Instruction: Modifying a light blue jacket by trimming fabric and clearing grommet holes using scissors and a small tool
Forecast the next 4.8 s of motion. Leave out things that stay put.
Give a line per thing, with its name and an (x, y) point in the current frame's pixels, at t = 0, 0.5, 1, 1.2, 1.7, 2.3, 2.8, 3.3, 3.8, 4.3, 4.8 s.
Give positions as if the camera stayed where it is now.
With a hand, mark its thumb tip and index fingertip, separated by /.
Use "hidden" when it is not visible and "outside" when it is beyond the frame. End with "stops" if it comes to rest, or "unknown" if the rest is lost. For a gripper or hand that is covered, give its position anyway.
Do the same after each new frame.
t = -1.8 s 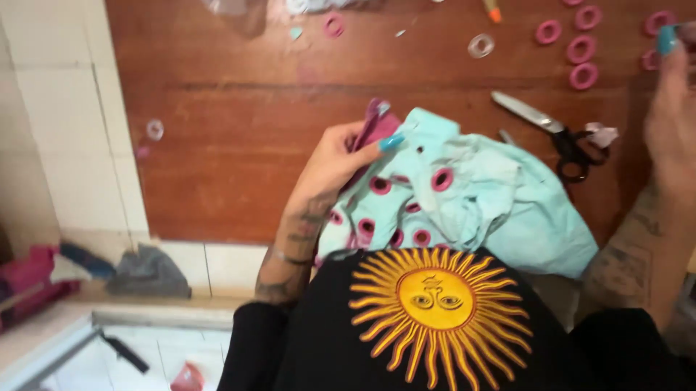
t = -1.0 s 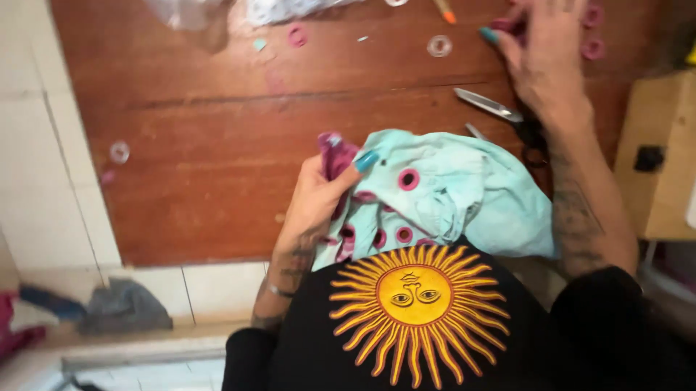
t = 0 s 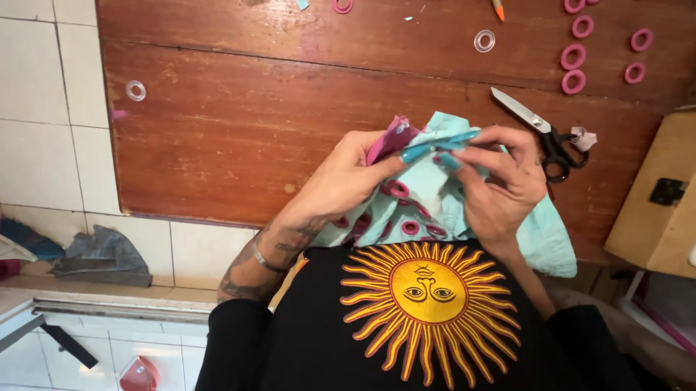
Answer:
light blue jacket with pink grommets: (440, 195) (438, 205) (450, 213) (446, 223) (456, 312) outside outside (375, 390) (389, 376) (386, 376) (397, 383)
pink grommet: (440, 157) (437, 167) (435, 177) hidden hidden hidden hidden hidden (387, 390) outside outside
left hand: (419, 164)/(412, 172) (424, 180)/(424, 167) (405, 185)/(426, 175) (430, 209)/(431, 188) (399, 369)/(417, 329) outside outside outside outside outside outside
right hand: (447, 152)/(460, 151) (443, 157)/(453, 150) (445, 187)/(472, 176) (456, 194)/(455, 182) (492, 309)/(475, 301) outside outside outside outside outside outside

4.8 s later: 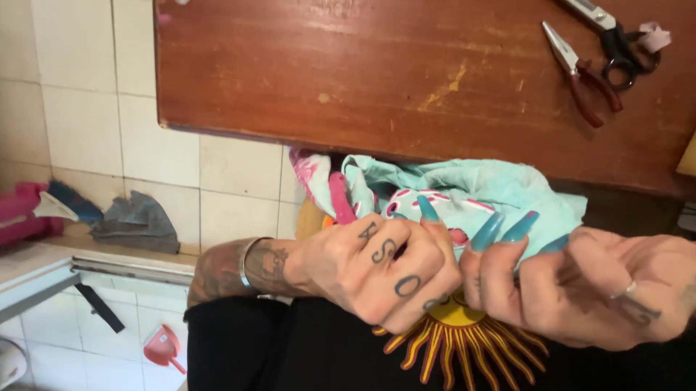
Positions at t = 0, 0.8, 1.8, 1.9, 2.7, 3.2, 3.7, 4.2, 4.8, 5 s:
light blue jacket with pink grommets: (462, 201) (427, 211) (435, 215) (453, 220) (454, 212) (367, 184) (382, 178) (366, 174) (365, 180) (375, 180)
pink grommet: (457, 236) (466, 276) (470, 277) (469, 274) (466, 233) (428, 203) (393, 176) (375, 176) (382, 181) (384, 182)
left hand: (453, 235)/(431, 241) (435, 274)/(437, 263) (445, 287)/(437, 275) (459, 282)/(437, 268) (431, 201)/(412, 201) (380, 180)/(376, 193) (389, 161)/(396, 185) (371, 164)/(373, 194) (378, 176)/(375, 201) (383, 170)/(388, 193)
right hand: (487, 269)/(498, 242) (483, 249)/(468, 222) (487, 252)/(469, 249) (536, 293)/(472, 231) (481, 224)/(464, 238) (397, 181)/(403, 198) (411, 161)/(412, 190) (409, 184)/(404, 156) (395, 191)/(399, 199) (401, 185)/(406, 199)

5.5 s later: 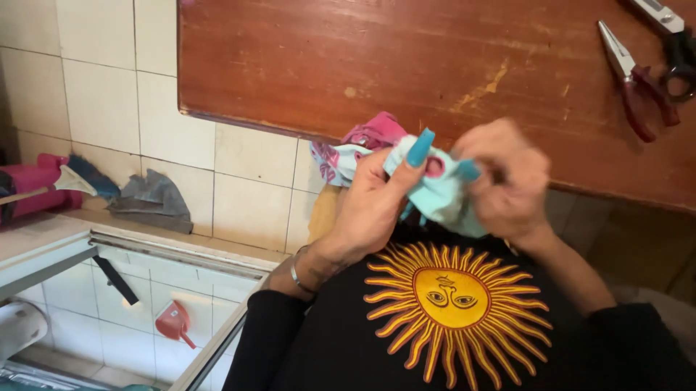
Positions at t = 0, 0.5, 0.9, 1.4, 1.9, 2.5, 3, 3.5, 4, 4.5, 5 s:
light blue jacket with pink grommets: (413, 174) (441, 154) (431, 158) (456, 137) (447, 128) (465, 123) (467, 120) (458, 131) (458, 116) (445, 123) (433, 129)
pink grommet: (434, 166) (464, 133) (456, 140) (465, 90) (462, 68) (506, 11) (475, 15) (478, 66) (498, 64) (490, 82) (489, 100)
white plastic washer ring: hidden hidden hidden hidden outside outside outside outside (512, 42) (492, 74) (487, 97)
left hand: (422, 156)/(434, 171) (453, 137)/(466, 131) (442, 134)/(452, 119) (453, 95)/(467, 94) (460, 82)/(464, 78) (483, 42)/(506, 35) (473, 31)/(475, 17) (440, 100)/(445, 84) (457, 104)/(455, 95) (459, 113)/(464, 98) (456, 126)/(472, 105)
right hand: (468, 169)/(460, 167) (511, 190)/(500, 186) (493, 190)/(487, 190) (603, 54)/(623, 29) outside outside outside outside (511, 49)/(512, 43) (506, 81)/(510, 65) (483, 113)/(486, 78)

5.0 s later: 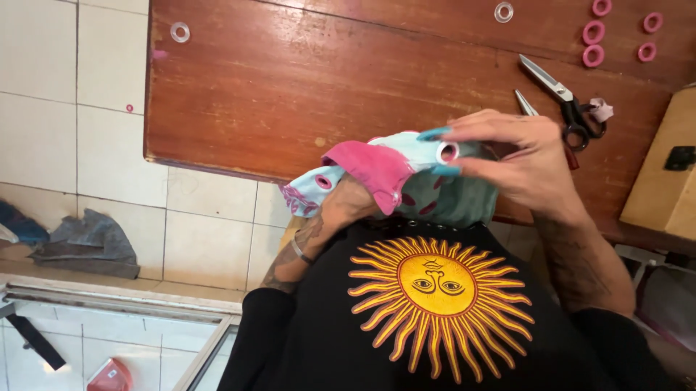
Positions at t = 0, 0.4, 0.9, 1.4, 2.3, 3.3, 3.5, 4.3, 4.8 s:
light blue jacket with pink grommets: (402, 176) (399, 173) (385, 172) (388, 173) (376, 172) (386, 174) (388, 176) (399, 177) (402, 173)
pink grommet: (447, 153) (441, 162) hidden hidden hidden (430, 163) (435, 167) (444, 162) (453, 170)
white plastic washer ring: (447, 153) (441, 162) (436, 162) (431, 162) (430, 163) (430, 163) (436, 164) (445, 161) (454, 168)
left hand: (421, 173)/(432, 154) (427, 188)/(445, 164) (422, 165)/(424, 152) (419, 158)/(425, 141) (425, 158)/(425, 178) (423, 146)/(429, 162) (429, 147)/(432, 166) (439, 149)/(441, 169) (451, 149)/(449, 173)
right hand: (444, 166)/(445, 139) (438, 171)/(446, 144) (425, 167)/(439, 154) (429, 168)/(436, 156) (437, 164)/(429, 171) (439, 157)/(436, 176) (430, 176)/(438, 176) (444, 175)/(446, 172) (444, 175)/(452, 174)

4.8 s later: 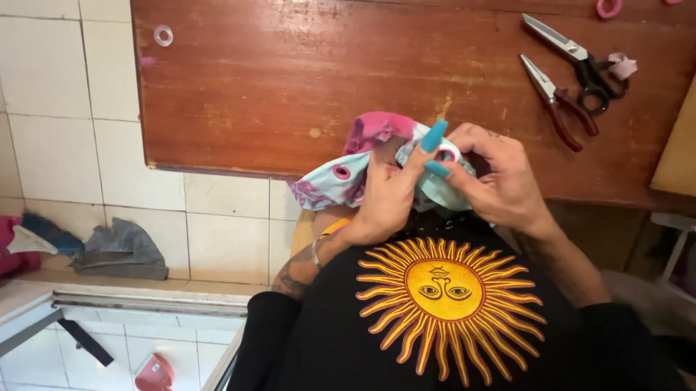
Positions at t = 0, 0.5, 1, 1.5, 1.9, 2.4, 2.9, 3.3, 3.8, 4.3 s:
light blue jacket with pink grommets: (391, 165) (407, 171) (424, 168) (428, 163) (421, 167) (421, 167) (392, 171) (388, 176) (393, 174) (393, 173)
pink grommet: (445, 156) (448, 154) (450, 151) (448, 145) (445, 149) (442, 156) (434, 176) (430, 185) (428, 175) (427, 159)
white plastic washer ring: (446, 154) (448, 153) (450, 151) (448, 145) (445, 149) (442, 156) (434, 177) (431, 186) (428, 176) (427, 159)
red-handled needle-nose pliers: (556, 100) (556, 100) (556, 100) (564, 97) (557, 106) (554, 134) (507, 157) (505, 163) stops
left hand: (440, 135)/(440, 160) (440, 162)/(419, 155) (442, 138)/(445, 139) (432, 144)/(437, 121) (433, 140)/(436, 121) (437, 145)/(444, 125) (435, 164)/(433, 167) (438, 168)/(434, 190) (427, 157)/(411, 180) (427, 139)/(422, 167)
right hand: (436, 162)/(445, 161) (447, 182)/(453, 173) (457, 168)/(462, 148) (549, 119)/(597, 99) (552, 120)/(561, 143) (545, 158)/(534, 148) (534, 180)/(497, 153) (534, 178)/(512, 162) (524, 185)/(509, 170) (527, 185)/(514, 165)

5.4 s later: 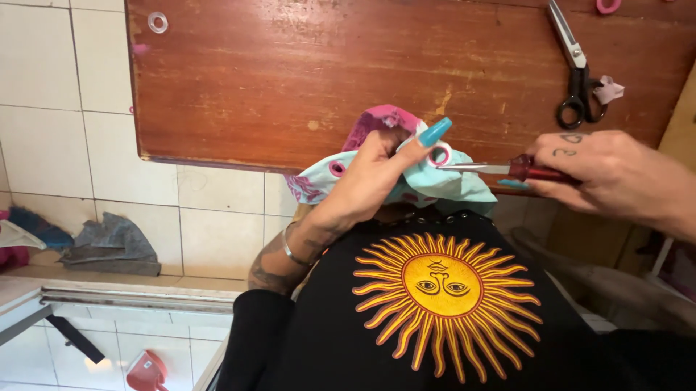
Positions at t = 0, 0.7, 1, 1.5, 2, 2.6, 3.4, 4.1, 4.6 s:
light blue jacket with pink grommets: (408, 168) (395, 161) (390, 165) (390, 162) (427, 180) (442, 190) stops
pink grommet: (439, 155) (432, 154) (427, 154) (425, 149) (458, 170) (448, 177) (447, 186) (453, 194) (452, 193)
white plastic washer ring: (439, 155) (432, 154) (427, 154) (425, 149) (458, 170) (448, 178) (447, 186) (453, 194) (452, 194)
red-handled needle-nose pliers: (520, 168) (496, 182) (508, 160) (492, 164) (525, 153) (528, 127) (517, 186) (523, 193) (530, 193)
left hand: (433, 145)/(442, 135) (426, 145)/(433, 161) (420, 145)/(410, 165) (413, 142)/(415, 164) (383, 160)/(390, 158) (417, 182)/(435, 173) (426, 206)/(439, 185) (412, 206)/(446, 186) (418, 213)/(445, 187)
right hand: (530, 186)/(541, 172) (505, 201)/(505, 180) (524, 184)/(511, 156) (496, 186)/(493, 168) (533, 171)/(527, 155) (544, 150)/(530, 131) (515, 162)/(534, 160) (511, 182)/(545, 184) (526, 181)/(556, 182)

